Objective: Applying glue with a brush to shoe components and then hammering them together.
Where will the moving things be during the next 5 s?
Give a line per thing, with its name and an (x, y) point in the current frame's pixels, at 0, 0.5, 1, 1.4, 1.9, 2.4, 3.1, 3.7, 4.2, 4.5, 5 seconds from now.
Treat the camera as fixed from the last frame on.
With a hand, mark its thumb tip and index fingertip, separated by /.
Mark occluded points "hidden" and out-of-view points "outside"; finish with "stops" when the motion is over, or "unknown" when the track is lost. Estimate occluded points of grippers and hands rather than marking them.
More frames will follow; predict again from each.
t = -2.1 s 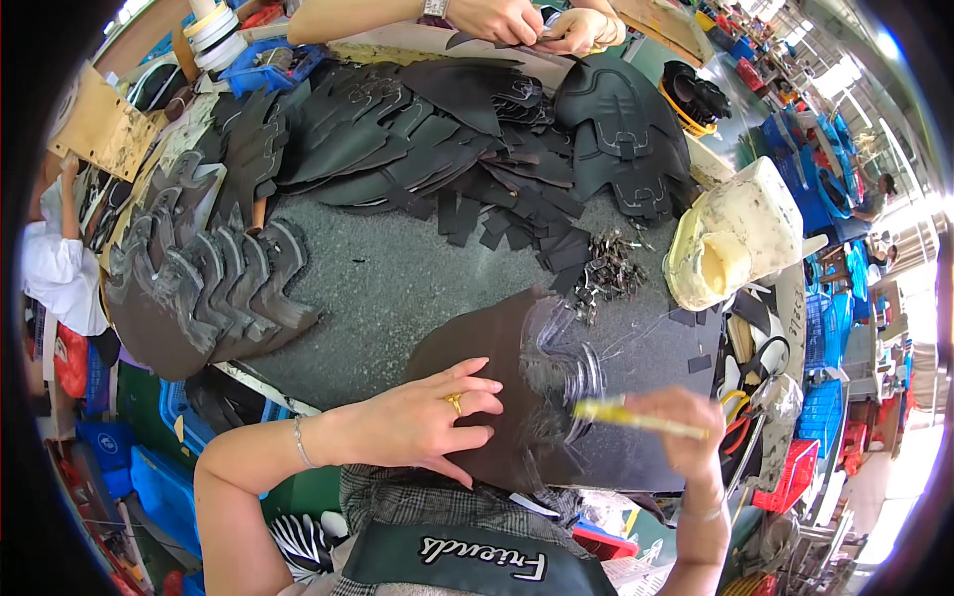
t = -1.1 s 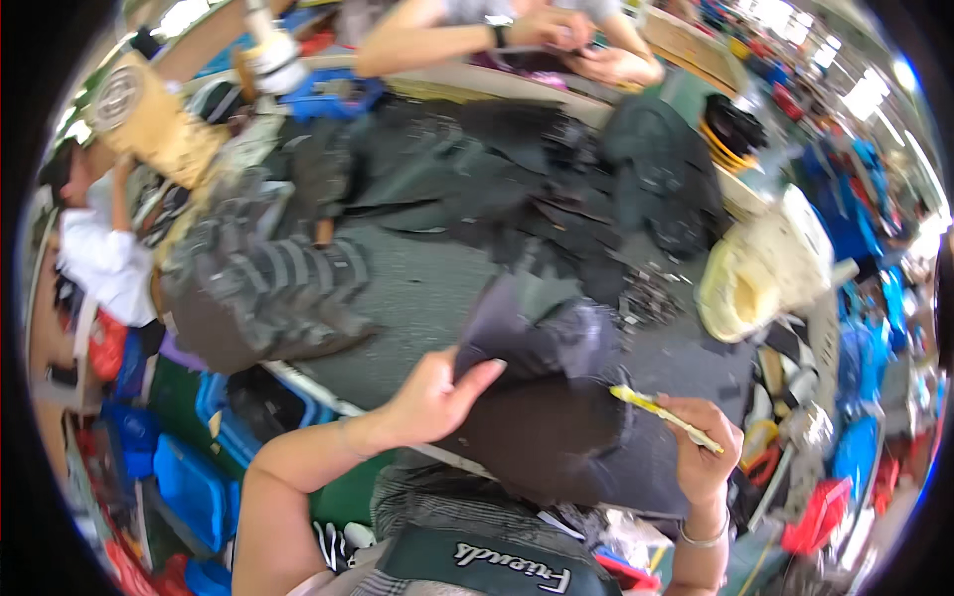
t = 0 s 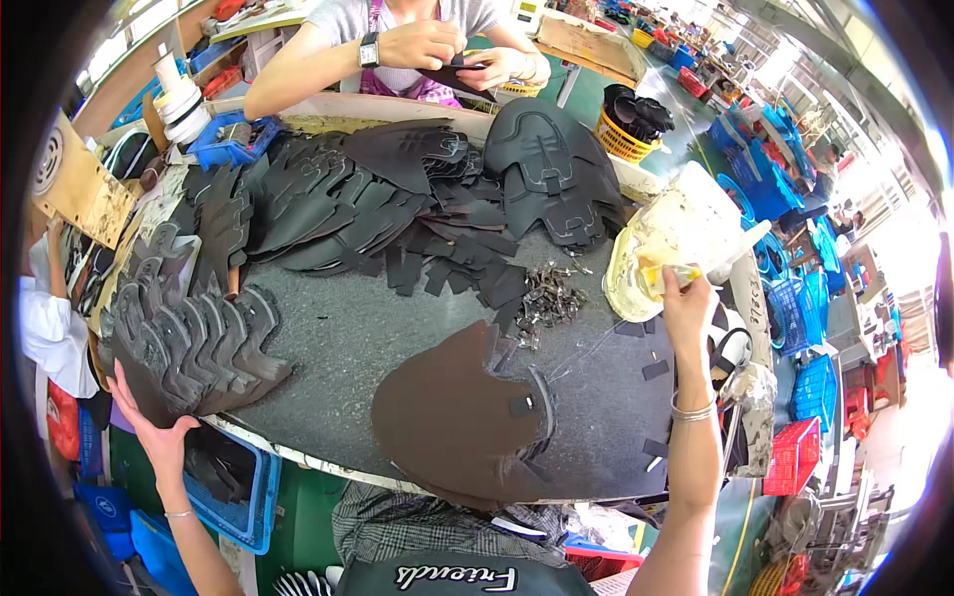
yellow glue brush: (668, 276) (597, 400) (598, 431) (589, 435) (570, 391) (633, 393) (582, 388) (583, 375) (650, 346) (675, 282) (602, 390)
dark leather shoe upper: (459, 417) (459, 417) (459, 417) (459, 417) (459, 417) (461, 366) (202, 355) (135, 384) (134, 368) stops
left hand: (197, 418)/(108, 371) (460, 516)/(487, 463) (462, 505)/(456, 462) (459, 506)/(462, 463) (457, 509)/(457, 467) (426, 399)/(434, 374) (198, 416)/(181, 363) (173, 434)/(142, 387) (154, 420)/(133, 374) (163, 428)/(106, 372) (427, 508)/(458, 463)
right hand: (665, 270)/(674, 271) (602, 397)/(610, 390) (605, 429)/(609, 429) (593, 434)/(593, 430) (584, 393)/(576, 388) (657, 388)/(654, 388) (589, 390)/(589, 386) (595, 373)/(593, 370) (661, 353)/(667, 342) (676, 275)/(678, 274) (608, 390)/(613, 386)

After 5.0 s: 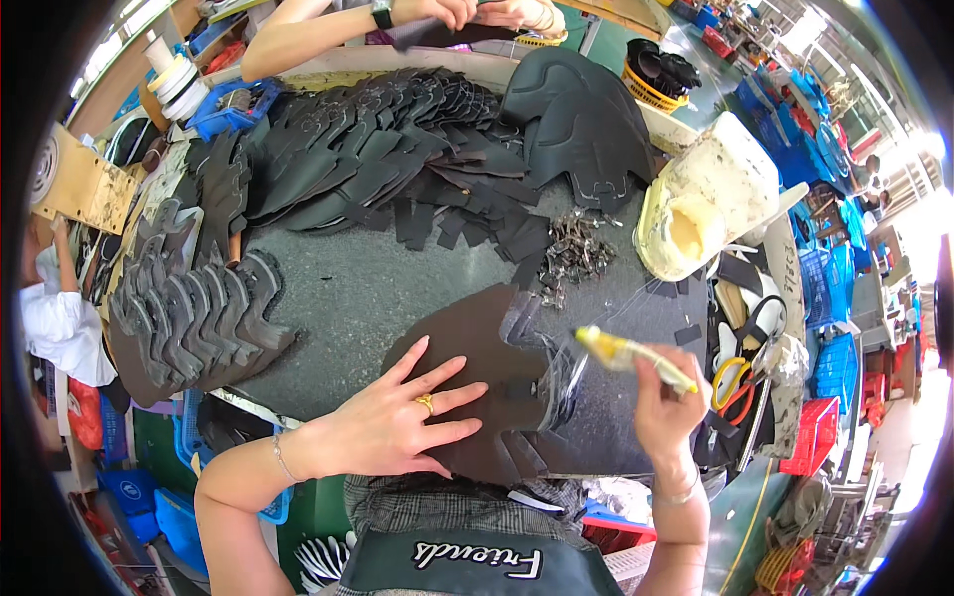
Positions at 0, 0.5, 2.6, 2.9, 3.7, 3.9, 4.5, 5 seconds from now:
yellow glue brush: (632, 356) (563, 443) (605, 371) (604, 358) (743, 269) (616, 379) (561, 445) (543, 304)
dark leather shoe upper: (477, 384) (477, 384) (366, 319) (95, 359) (133, 349) stops
left hand: (439, 479)/(474, 431) (454, 481)/(459, 432) (339, 356)/(339, 320) (112, 408)/(100, 365) (429, 485)/(468, 408) (450, 489)/(499, 423) (452, 482)/(473, 419) (452, 484)/(481, 425)
right hand: (639, 356)/(644, 352) (577, 449)/(581, 443) (606, 375)/(608, 372) (616, 361)/(616, 356) (741, 261)/(737, 262) (611, 381)/(617, 375) (567, 445)/(573, 442) (559, 301)/(546, 296)

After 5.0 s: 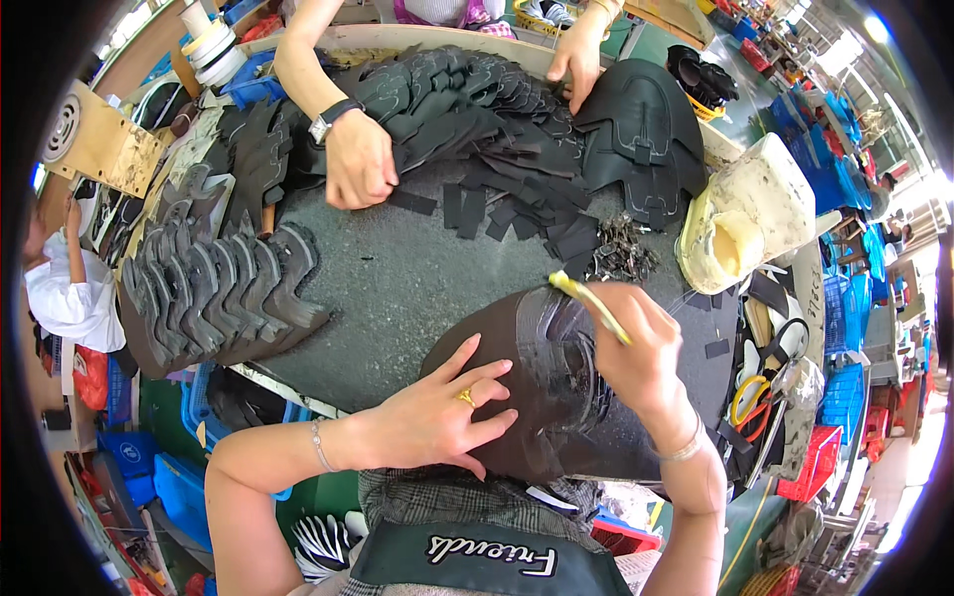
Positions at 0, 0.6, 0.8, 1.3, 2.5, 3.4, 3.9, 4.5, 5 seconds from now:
yellow glue brush: (589, 304) (679, 395) (658, 370) (628, 377) (765, 278) (638, 436) (613, 478) (620, 383) (637, 355)
dark leather shoe upper: (514, 381) (531, 367) (511, 321) (474, 342) (142, 319) stops
dark leather shoe upper: hidden hidden (509, 413) (509, 413) (509, 413) (509, 413) (509, 413) (509, 413) (519, 316)
left hand: (475, 478)/(512, 420) (486, 393)/(496, 367) (481, 347)/(481, 335) (423, 382)/(433, 351) (283, 387)/(191, 267) (502, 479)/(524, 416) (505, 474)/(510, 418) (491, 479)/(500, 429) (484, 349)/(479, 348)
right hand: (604, 303)/(593, 297) (681, 396)/(686, 400) (671, 368)/(680, 367) (632, 378)/(634, 375) (770, 271)/(769, 269) (636, 439)/(655, 436) (624, 479)/(611, 471) (633, 388)/(627, 379) (648, 353)/(656, 355)

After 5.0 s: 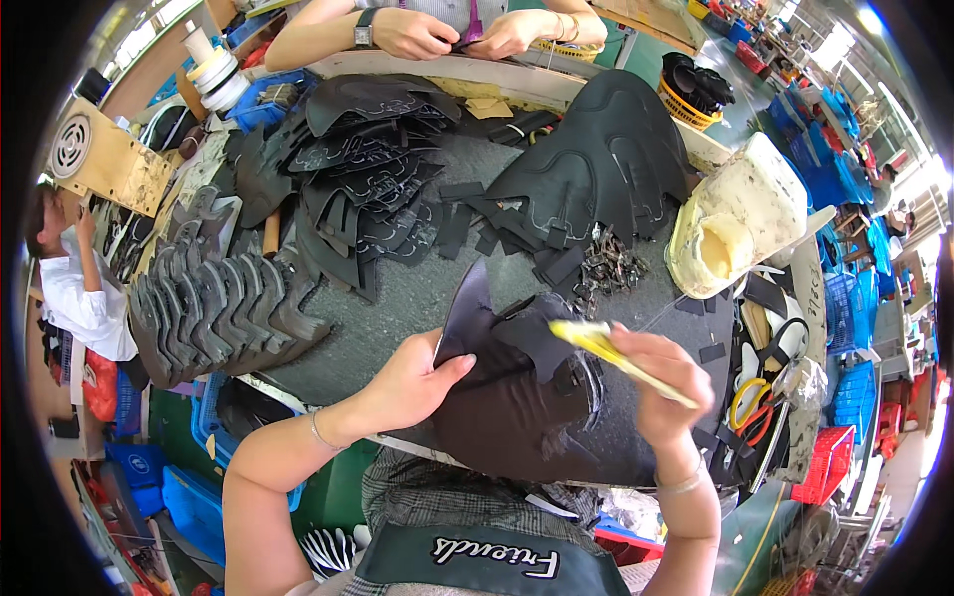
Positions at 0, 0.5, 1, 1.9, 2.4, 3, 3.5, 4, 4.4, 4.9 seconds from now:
yellow glue brush: (619, 359) (635, 376) (633, 362) (744, 263) (626, 352) (601, 442) (556, 337) (626, 436) (681, 390) (629, 395)
dark leather shoe upper: (499, 325) (408, 349) (117, 329) hidden hidden hidden hidden hidden hidden hidden
dark leather shoe upper: (510, 420) (510, 420) (510, 420) (510, 420) (510, 420) (510, 420) (510, 420) (510, 420) (510, 420) (498, 336)
left hand: (472, 360)/(468, 359) (381, 395)/(383, 347) (124, 373)/(112, 338) (270, 258)/(245, 182) (476, 483)/(521, 436) (486, 483)/(505, 442) (475, 485)/(495, 455) (481, 477)/(490, 456) (493, 454)/(506, 432) (465, 352)/(470, 339)
right hand: (630, 357)/(637, 358) (642, 376)/(644, 372) (638, 365)/(640, 356) (750, 256)/(752, 255) (628, 353)/(631, 344) (608, 440)/(609, 434) (571, 349)/(558, 326) (630, 436)/(625, 431) (689, 393)/(695, 387) (632, 398)/(628, 386)

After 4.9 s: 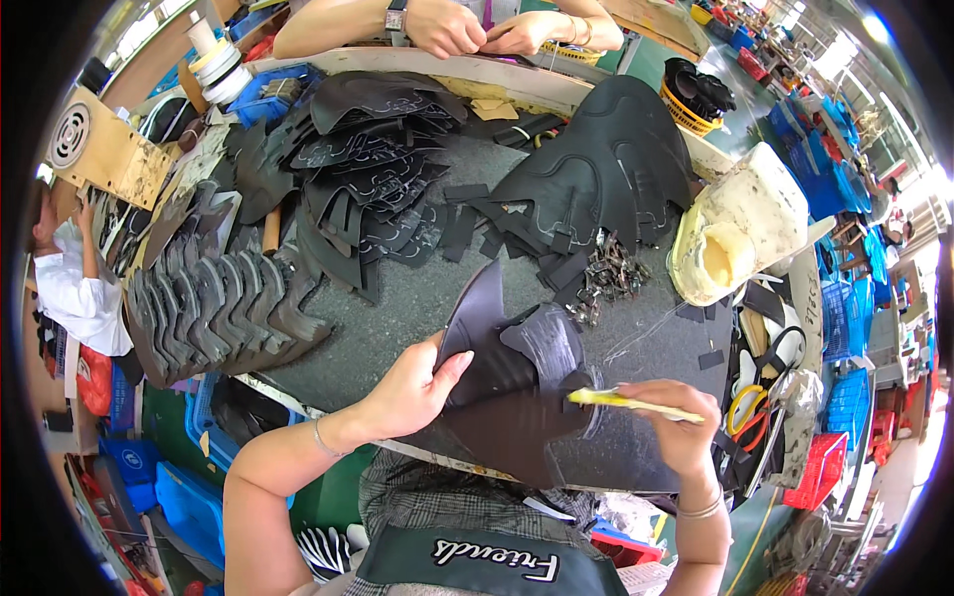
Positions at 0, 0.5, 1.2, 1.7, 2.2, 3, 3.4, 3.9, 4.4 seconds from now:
yellow glue brush: (632, 404) (721, 317) (714, 368) (599, 474) (600, 503) (623, 418) (605, 373) (637, 408) (645, 387)
dark leather shoe upper: (504, 343) (144, 235) hidden hidden hidden hidden hidden hidden hidden
dark leather shoe upper: (514, 432) (514, 432) (514, 432) (514, 432) (514, 432) (514, 432) (514, 432) (514, 432) (466, 393)
left hand: (470, 358)/(476, 345) (131, 275)/(120, 257) (450, 487)/(506, 430) (472, 476)/(507, 439) (475, 474)/(483, 433) (461, 464)/(495, 437) (459, 473)/(496, 439) (465, 473)/(500, 437) (415, 396)/(422, 332)
right hand: (635, 407)/(632, 395) (724, 330)/(726, 306) (728, 359)/(730, 358) (606, 472)/(616, 472) (617, 505)/(597, 492) (626, 408)/(629, 404) (609, 361)/(613, 356) (643, 404)/(638, 396) (652, 388)/(657, 382)

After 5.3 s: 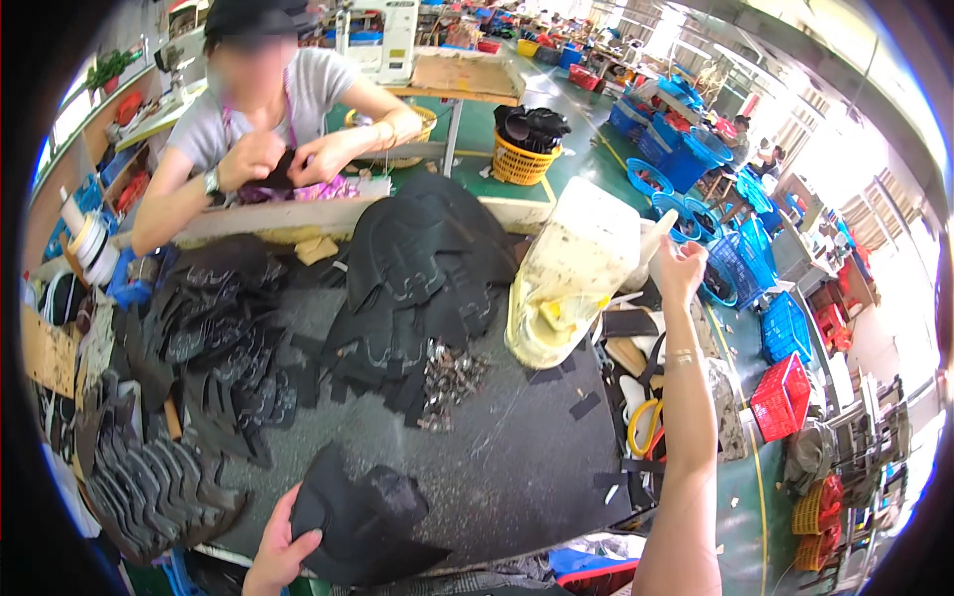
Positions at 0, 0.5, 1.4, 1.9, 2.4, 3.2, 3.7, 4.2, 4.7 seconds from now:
dark leather shoe upper: (362, 519) (359, 511) (364, 499) (350, 506) stops
glue-stained white plastic jug: (571, 273) (571, 273) (571, 273) (613, 251) (645, 238) stops
white funnel-shaped lid: (647, 250) (691, 266) (573, 289) (637, 255) (698, 214) stops
left hand: (322, 538)/(306, 484) (320, 528)/(303, 475) (330, 521)/(310, 462) (315, 523)/(301, 477) (305, 533)/(295, 492) (304, 525)/(296, 487) (305, 526)/(298, 485) unknown
right hand: (660, 232)/(688, 243) (731, 242)/(708, 242) (583, 237)/(599, 211) (660, 226)/(665, 228) (697, 229)/(689, 250) (622, 440)/(620, 424) (626, 450)/(621, 432) (626, 449)/(618, 433) (617, 499)/(617, 482)

